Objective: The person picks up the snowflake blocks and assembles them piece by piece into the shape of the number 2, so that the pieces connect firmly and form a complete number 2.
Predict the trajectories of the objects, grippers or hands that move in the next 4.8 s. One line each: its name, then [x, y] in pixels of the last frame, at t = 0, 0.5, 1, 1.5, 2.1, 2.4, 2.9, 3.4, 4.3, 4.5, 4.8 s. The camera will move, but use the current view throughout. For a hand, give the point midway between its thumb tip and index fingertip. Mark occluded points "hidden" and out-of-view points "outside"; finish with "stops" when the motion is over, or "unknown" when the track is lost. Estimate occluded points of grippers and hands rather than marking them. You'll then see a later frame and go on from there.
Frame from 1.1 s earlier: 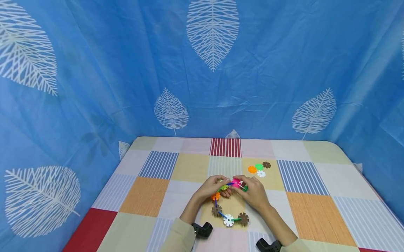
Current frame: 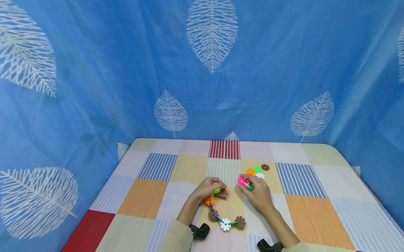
short pink and green snowflake chain: [249, 186] [244, 186] [240, 186] [240, 187] [239, 187] [238, 187] [239, 188] [238, 188] [241, 188] stops
left hand: [228, 187] [228, 186] [229, 188] [228, 187] [228, 189] [228, 188] [228, 188] [227, 189] [226, 191] [226, 189] [223, 180]
right hand: [239, 181] [234, 185] [232, 188] [231, 188] [231, 188] [230, 188] [231, 187] [231, 188] [230, 188] [239, 184] [245, 187]

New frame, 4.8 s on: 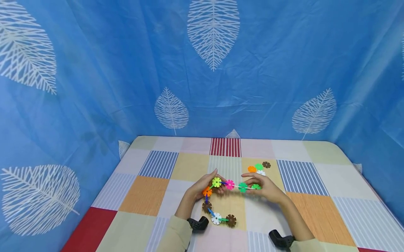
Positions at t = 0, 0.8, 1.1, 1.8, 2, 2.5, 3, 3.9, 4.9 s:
long curved chain of snowflake blocks: [208, 193] [207, 189] [210, 186] [212, 164] [214, 164] [222, 167] [222, 167] [219, 166] [228, 166]
short pink and green snowflake chain: [243, 188] [243, 191] [245, 188] [239, 183] [232, 190] [228, 195] [228, 196] [233, 192] [219, 191]
left hand: [224, 178] [221, 174] [217, 171] [205, 182] [203, 175] [203, 174] [202, 171] [205, 174] [198, 168]
right hand: [246, 185] [245, 190] [241, 188] [237, 181] [233, 187] [233, 195] [234, 191] [231, 190] [256, 182]

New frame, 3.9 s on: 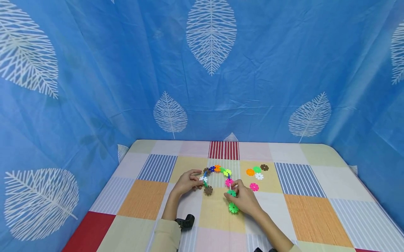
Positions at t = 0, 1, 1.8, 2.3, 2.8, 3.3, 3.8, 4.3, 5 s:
long curved chain of snowflake blocks: [218, 169] [226, 168] [226, 169] [226, 167] stops
short pink and green snowflake chain: [232, 195] [218, 193] [217, 195] [217, 192] stops
pink snowflake block: [254, 187] [253, 186] [249, 189] [220, 200] [218, 202] [219, 201] [220, 202] [220, 203] [220, 199]
left hand: [204, 177] [197, 171] [210, 207] [211, 202] stops
right hand: [229, 192] [255, 183] [251, 190] [222, 200] [221, 206] [222, 204] [221, 206] [222, 207] [223, 201]

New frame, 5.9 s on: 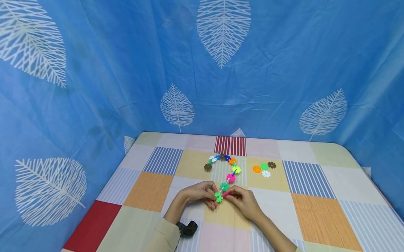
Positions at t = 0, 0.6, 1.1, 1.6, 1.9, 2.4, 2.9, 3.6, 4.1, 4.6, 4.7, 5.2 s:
white snowflake block: [266, 174] [266, 174] [266, 174] [266, 174] [266, 174] [266, 175] [233, 194] [230, 195] [228, 197] stops
orange snowflake block: [257, 169] [257, 169] [257, 169] [257, 169] [257, 169] [257, 169] [257, 169] [257, 169] [257, 169] [257, 169] [257, 169] [251, 182]
left hand: [219, 199] [219, 198] [219, 198] [220, 198] [220, 197] [220, 197] [219, 195] [219, 196] [218, 196] [216, 196] [215, 192] [227, 198]
right hand: [227, 196] [227, 198] [225, 199] [226, 198] [250, 179] [265, 177] [235, 192] [234, 195] [231, 197] [250, 180] [258, 171] [252, 182]

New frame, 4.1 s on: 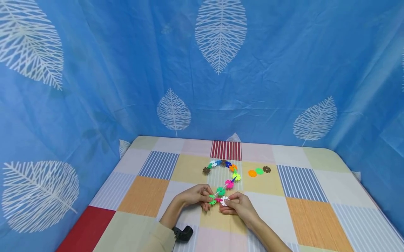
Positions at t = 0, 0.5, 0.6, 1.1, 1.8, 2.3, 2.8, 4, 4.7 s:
orange snowflake block: [252, 174] [252, 174] [252, 174] [247, 185] [231, 201] stops
green snowflake block: [259, 171] [259, 171] [259, 171] [259, 171] [259, 171] [259, 171] [259, 171] [243, 196] [236, 202]
left hand: [214, 200] [212, 200] [211, 195] [223, 202] [226, 204] [226, 205] [226, 205] [231, 205] [230, 204]
right hand: [227, 201] [245, 184] [254, 175] [248, 186] [233, 203] [230, 204] [234, 198] [245, 193] [239, 202]

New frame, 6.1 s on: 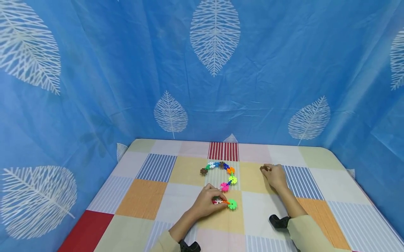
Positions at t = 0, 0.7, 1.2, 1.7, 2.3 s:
long curved chain of snowflake blocks: [230, 171] [230, 170] [230, 170] [231, 171] [240, 169]
short pink and green snowflake chain: [224, 188] [223, 186] [223, 187] [224, 188] [235, 185]
pink snowflake block: [214, 202] [213, 200] [213, 200] [213, 200] [226, 197]
orange snowflake block: [226, 203] [225, 199] [226, 199] [225, 201] [238, 201]
green snowflake block: [232, 204] [232, 200] [232, 201] [231, 204] [245, 206]
brown snowflake block: [264, 169] [241, 196] [240, 201] [240, 202] [253, 204]
left hand: [229, 205] [226, 202] [226, 203] [226, 204] [240, 204]
right hand: [266, 168] [242, 195] [240, 204] [239, 206] [250, 208]

